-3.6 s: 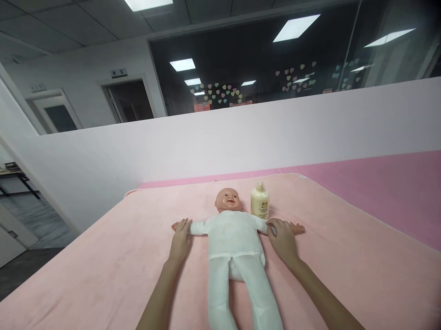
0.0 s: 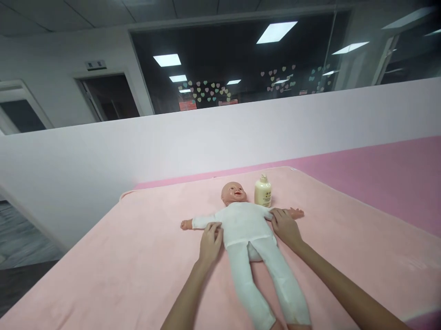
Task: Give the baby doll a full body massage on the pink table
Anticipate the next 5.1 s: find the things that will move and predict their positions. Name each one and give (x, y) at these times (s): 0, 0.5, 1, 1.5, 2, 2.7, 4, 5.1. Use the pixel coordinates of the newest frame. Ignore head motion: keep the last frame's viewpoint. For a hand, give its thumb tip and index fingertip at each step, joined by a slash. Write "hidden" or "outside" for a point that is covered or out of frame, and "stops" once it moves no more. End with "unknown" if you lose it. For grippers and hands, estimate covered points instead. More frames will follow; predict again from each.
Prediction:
left hand: (222, 229)/(224, 224) (223, 229)/(225, 224) (224, 230)/(227, 223) (223, 230)/(226, 228) (222, 230)/(225, 233) (230, 187)/(228, 183) (225, 189)/(229, 184) (224, 191)/(229, 184)
right hand: (274, 218)/(271, 215) (274, 217)/(269, 214) (270, 221)/(265, 222) (271, 222)/(265, 224) (271, 222)/(265, 224) (235, 184)/(232, 182) (238, 186)/(232, 182) (238, 188)/(234, 182)

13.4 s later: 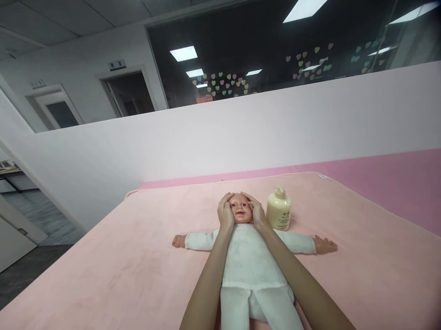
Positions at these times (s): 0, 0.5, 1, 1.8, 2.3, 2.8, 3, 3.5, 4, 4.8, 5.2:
left hand: (228, 203)/(234, 195) (233, 200)/(235, 195) (228, 203)/(234, 195) (244, 223)/(228, 202) (235, 215)/(228, 201) stops
right hand: (247, 202)/(242, 194) (242, 200)/(241, 193) (245, 201)/(242, 193) (242, 222)/(247, 201) (246, 215)/(248, 200) (243, 217)/(248, 198) (246, 213)/(248, 198) (245, 215)/(248, 198) (249, 210)/(248, 199) stops

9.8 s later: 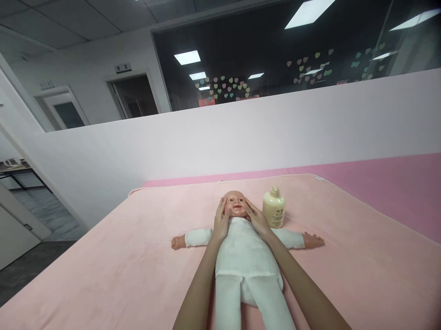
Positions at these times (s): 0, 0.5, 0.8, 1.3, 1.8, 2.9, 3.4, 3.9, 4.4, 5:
left hand: (230, 208)/(226, 198) (234, 211)/(226, 198) (223, 201)/(224, 196) (265, 185)/(286, 195) (262, 184)/(283, 192) (262, 186)/(281, 191) (255, 209)/(265, 208) (257, 264)/(258, 246) (232, 248)/(227, 229) (239, 274)/(256, 280)
right hand: (246, 206)/(245, 197) (242, 209)/(244, 196) (240, 206)/(240, 197) (293, 186)/(280, 175) (284, 193)/(273, 184) (282, 197)/(269, 184) (287, 195)/(283, 173) (259, 241)/(247, 232) (243, 263)/(232, 255) (257, 237)/(255, 231)

